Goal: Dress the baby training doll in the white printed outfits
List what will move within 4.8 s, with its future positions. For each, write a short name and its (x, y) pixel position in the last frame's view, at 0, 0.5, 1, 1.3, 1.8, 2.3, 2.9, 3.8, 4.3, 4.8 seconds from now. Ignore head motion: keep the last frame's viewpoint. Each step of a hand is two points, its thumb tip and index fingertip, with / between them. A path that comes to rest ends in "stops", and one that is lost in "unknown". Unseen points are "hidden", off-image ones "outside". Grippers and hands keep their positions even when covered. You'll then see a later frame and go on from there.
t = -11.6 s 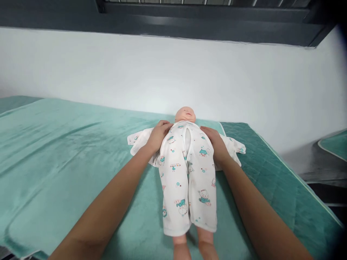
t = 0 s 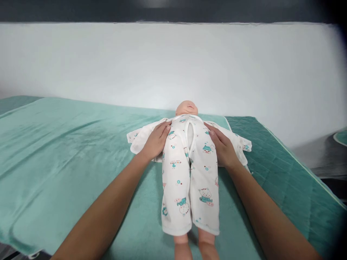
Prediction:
white printed baby pants: (190, 170) (191, 170) (190, 180) (187, 184) (186, 202) (189, 176) (193, 184) (192, 189) (193, 200) (192, 198)
left hand: (170, 127)/(175, 122) (169, 135)/(171, 127) (167, 240)/(171, 228) (169, 252)/(174, 252) outside (196, 244)/(201, 239) (211, 250)/(216, 247) outside outside outside
right hand: (210, 132)/(204, 125) (215, 141)/(211, 132) (212, 245)/(210, 222) (186, 236)/(184, 234) outside (218, 238)/(214, 228) outside outside outside outside/(187, 252)

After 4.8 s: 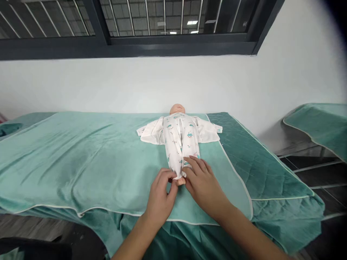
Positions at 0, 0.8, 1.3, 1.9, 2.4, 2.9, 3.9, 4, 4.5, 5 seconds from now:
white printed baby pants: (182, 147) (181, 151) (182, 151) (181, 152) (182, 149) (178, 151) stops
white printed baby shirt: (179, 121) (179, 121) (179, 121) (179, 121) (179, 121) (179, 121) (178, 126) (177, 126) (175, 125) (175, 128)
left hand: (175, 179)/(178, 180) (161, 183)/(166, 180) (163, 145)/(166, 144) (167, 146)/(169, 140) (168, 145)/(168, 139) (160, 148)/(163, 150) (152, 144)/(147, 142) (151, 144)/(146, 142) (150, 146)/(151, 142) (149, 146)/(151, 142)
right hand: (187, 176)/(182, 173) (190, 184)/(183, 183) (198, 144)/(195, 143) (199, 147)/(195, 150) (196, 148)/(192, 150) (195, 151)/(192, 153) (213, 141)/(219, 144) (215, 140)/(219, 144) (197, 117)/(199, 118) (189, 145)/(188, 142)

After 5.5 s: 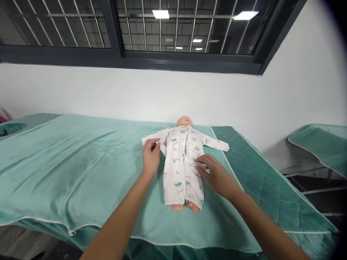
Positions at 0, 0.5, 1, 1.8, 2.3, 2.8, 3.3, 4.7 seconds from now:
left hand: (157, 144)/(160, 140) (171, 141)/(167, 137) (177, 139)/(181, 139) (183, 126)/(183, 127) (183, 125)/(184, 127) (182, 126)/(185, 127) (184, 125)/(184, 124) (181, 127)/(186, 127)
right hand: (200, 166)/(196, 165) (194, 134)/(193, 138) (188, 127)/(188, 129) (190, 126)/(187, 127) (190, 126)/(187, 124) (188, 127)/(185, 125) (188, 127)/(185, 124) (189, 127)/(185, 128)

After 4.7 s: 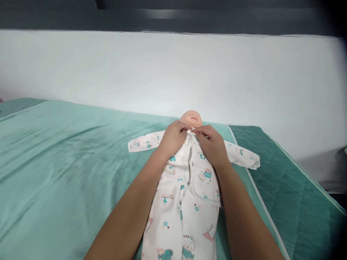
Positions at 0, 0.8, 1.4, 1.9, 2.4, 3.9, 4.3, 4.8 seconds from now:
left hand: (185, 131)/(194, 130) (188, 132)/(192, 127) (188, 132)/(191, 127) (188, 134)/(188, 126) (191, 131)/(189, 127) (191, 128)/(191, 130) (196, 129)/(190, 127) (191, 134)/(189, 124)

